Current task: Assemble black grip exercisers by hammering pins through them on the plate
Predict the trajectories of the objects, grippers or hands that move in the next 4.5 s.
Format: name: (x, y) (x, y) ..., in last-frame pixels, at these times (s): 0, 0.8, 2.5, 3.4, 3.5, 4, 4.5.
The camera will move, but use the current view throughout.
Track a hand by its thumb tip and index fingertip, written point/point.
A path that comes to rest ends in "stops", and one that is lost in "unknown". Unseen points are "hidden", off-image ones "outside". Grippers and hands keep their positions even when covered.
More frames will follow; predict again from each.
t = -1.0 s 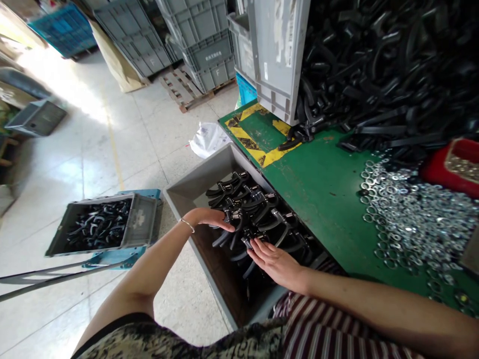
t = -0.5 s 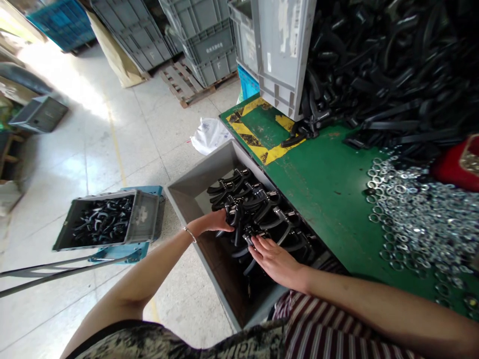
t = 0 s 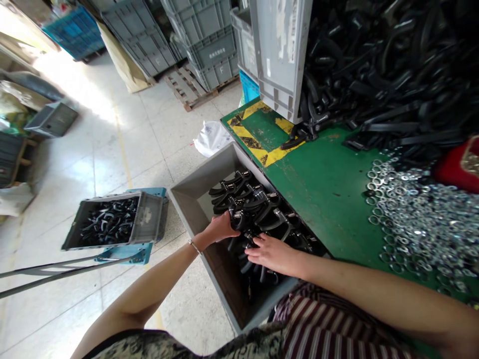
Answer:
bunch of assembled black grip exercisers: (243, 231) (261, 252) hidden hidden hidden hidden hidden
black grip handle with barrel: hidden hidden (465, 219) outside outside outside outside
left hand: (238, 232)/(233, 216) (252, 242)/(252, 212) (453, 211)/(455, 213) outside outside outside outside
right hand: (256, 260)/(252, 258) (286, 285)/(276, 272) unknown

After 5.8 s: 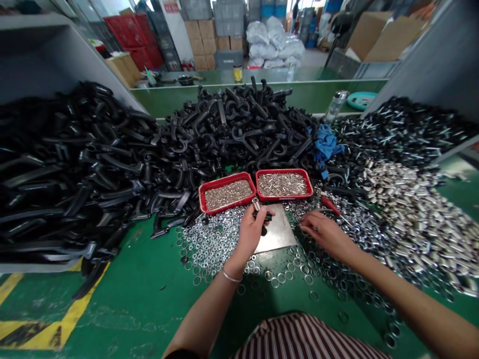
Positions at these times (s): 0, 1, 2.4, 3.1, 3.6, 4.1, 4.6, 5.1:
black grip handle with barrel: (265, 222) (264, 223) (262, 227) (261, 220) (264, 223) (265, 235) (269, 225) (266, 225)
silver metal spring: (256, 205) (260, 214) (248, 204) (254, 205) (254, 205) (263, 215) stops
left hand: (267, 207)/(268, 212) (268, 213)/(270, 217) (256, 205)/(260, 209) (263, 208)/(262, 213) (262, 208)/(263, 212) (268, 214)/(270, 215) (264, 213)/(266, 213) (264, 211)/(264, 218)
right hand: (299, 227)/(300, 232) (293, 215)/(289, 219) (273, 218)/(274, 211) (270, 217)/(272, 232) (269, 226)/(274, 224) (273, 215)/(272, 239) (268, 226)/(273, 234) (267, 229)/(272, 227)

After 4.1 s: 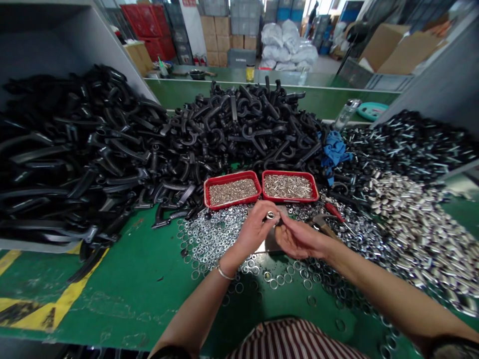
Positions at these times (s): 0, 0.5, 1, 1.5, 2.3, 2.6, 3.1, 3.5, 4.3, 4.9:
black grip handle with barrel: (271, 234) (275, 225) (272, 225) (274, 231) (282, 224) (271, 224) (271, 224) (273, 225) (274, 227) (284, 236)
silver metal spring: (270, 214) (264, 212) (267, 214) (270, 215) (282, 215) (284, 218) (284, 218) (282, 218) (289, 215) (294, 212)
wooden-handled hammer: (333, 236) (333, 236) (333, 236) (333, 236) (333, 236) (383, 253) (396, 263) (377, 255) (338, 241) (343, 252)
left hand: (276, 214)/(277, 215) (271, 212)/(272, 213) (270, 211)/(269, 218) (276, 217)/(275, 220) (289, 218)/(283, 212) (276, 187)/(276, 189) (279, 195)/(281, 194) (275, 211)/(271, 215) (281, 235)/(273, 206) (279, 212)/(274, 193)
right hand: (280, 216)/(276, 240) (274, 226)/(278, 235) (272, 229)/(277, 227) (278, 231)/(278, 250) (324, 267)/(318, 273) (343, 249)/(340, 242) (340, 234)/(332, 239) (328, 237)/(322, 238) (307, 230)/(302, 231) (293, 216)/(283, 222)

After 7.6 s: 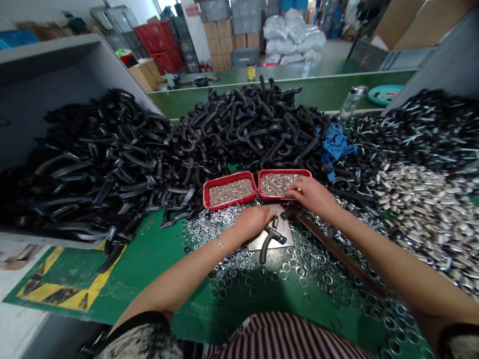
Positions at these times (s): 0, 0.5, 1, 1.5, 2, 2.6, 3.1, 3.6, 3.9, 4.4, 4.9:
black grip handle with barrel: (267, 243) (266, 240) (266, 240) (266, 241) (266, 241) (273, 237) (274, 236) (266, 242) (263, 237) stops
black hooked grip handle: (268, 221) (259, 226) (259, 226) (266, 221) (267, 219) (270, 219) (266, 218) (271, 228) (278, 234) stops
silver metal spring: (278, 219) (276, 221) (276, 221) hidden hidden hidden hidden hidden (267, 218) stops
wooden-handled hammer: (335, 250) (335, 250) (335, 250) (335, 250) hidden hidden (340, 246) (353, 266) (350, 274) stops
red-handled screwdriver: (336, 210) (336, 210) (336, 210) (336, 210) (336, 210) (336, 210) (336, 210) (336, 210) (333, 207) (301, 203) (288, 208)
left hand: (275, 210)/(269, 215) (270, 184)/(270, 184) (259, 194)/(260, 193) (268, 221)/(262, 224) (270, 221)/(266, 224) (274, 225)/(269, 223) (275, 242)/(273, 227) (265, 228)/(264, 209) (261, 231)/(259, 220) (270, 236)/(264, 220) (269, 236)/(264, 220)
right hand: (286, 194)/(286, 195) (280, 183)/(281, 184) (297, 180)/(292, 178) (287, 224)/(288, 225) (279, 212)/(281, 215) (284, 220)/(282, 218) (310, 227)/(311, 222) (326, 229)/(324, 231) (332, 213)/(339, 213) (294, 203)/(296, 205) (278, 210)/(280, 211)

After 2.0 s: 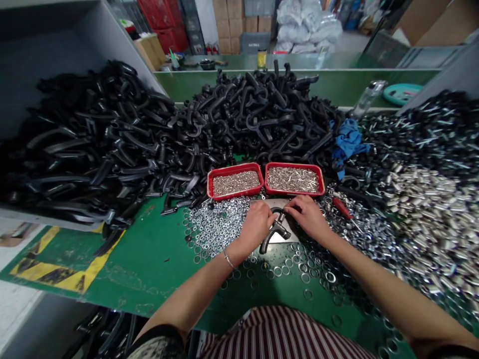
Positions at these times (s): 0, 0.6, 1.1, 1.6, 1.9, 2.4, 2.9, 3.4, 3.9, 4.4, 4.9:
black grip handle with barrel: (269, 235) (277, 231) (278, 231) (270, 236) (267, 231) (268, 228) (268, 227) (266, 231) stops
black hooked grip handle: (272, 213) (275, 214) (271, 212) (277, 223) (283, 229) stops
wooden-handled hammer: hidden hidden (349, 246) (359, 267) (352, 271) stops
red-handled screwdriver: (343, 209) (343, 209) (343, 209) (343, 209) (340, 206) (312, 200) (296, 204) (281, 195) (354, 208) stops
left hand: (277, 215)/(272, 219) (280, 220)/(275, 218) (280, 237)/(279, 222) (271, 222)/(271, 202) (267, 225)/(264, 213) (275, 230)/(270, 214) (274, 230)/(269, 214) (273, 230)/(269, 214) (241, 191)/(242, 189) (226, 182)/(227, 182) (273, 218)/(271, 220)
right hand: (286, 207)/(288, 211) (291, 216)/(289, 213) (318, 225)/(319, 220) (334, 227)/(331, 230) (340, 212)/(346, 212) (307, 199)/(307, 201) (287, 204)/(289, 206) (277, 194)/(278, 199) (345, 197)/(351, 198) (249, 180)/(251, 182) (249, 175)/(248, 176)

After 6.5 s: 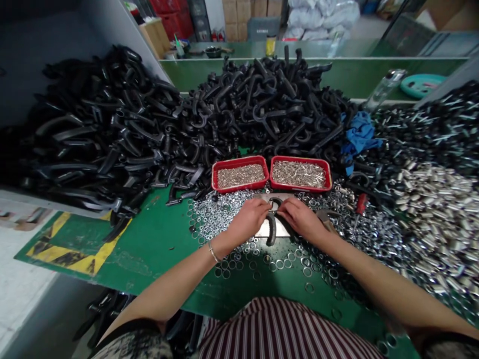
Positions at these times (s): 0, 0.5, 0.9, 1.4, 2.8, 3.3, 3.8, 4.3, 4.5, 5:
black grip handle with barrel: (272, 227) (268, 223) (268, 223) (268, 223) (269, 222) (270, 222) (273, 213) (272, 216) (269, 217) (164, 253)
black hooked grip handle: (286, 222) (283, 221) (281, 220) (284, 221) (284, 220) (286, 222) (285, 220) (288, 221) (288, 223) (180, 255)
silver metal spring: (272, 204) (272, 204) (272, 204) (272, 204) hidden hidden hidden hidden hidden (176, 234)
wooden-handled hammer: (356, 269) (356, 269) (356, 269) (355, 270) (335, 237) (336, 243) (340, 209) (325, 219) (324, 227) (351, 246)
left hand: (268, 210)/(273, 207) (245, 172)/(248, 173) (243, 172)/(247, 172) (241, 174)/(242, 176) (273, 195)/(275, 198) (275, 196)/(274, 198) (279, 217)/(280, 212) (279, 221)/(273, 219) (279, 226)/(268, 222) (164, 257)/(163, 256)
right hand: (279, 212)/(279, 214) (278, 212)/(277, 215) (277, 212)/(278, 215) (322, 228)/(325, 223) (314, 214)/(314, 225) (317, 218)/(312, 226) (312, 197)/(309, 205) (299, 207)/(303, 214) (302, 218)/(306, 225) (330, 242)/(326, 228)

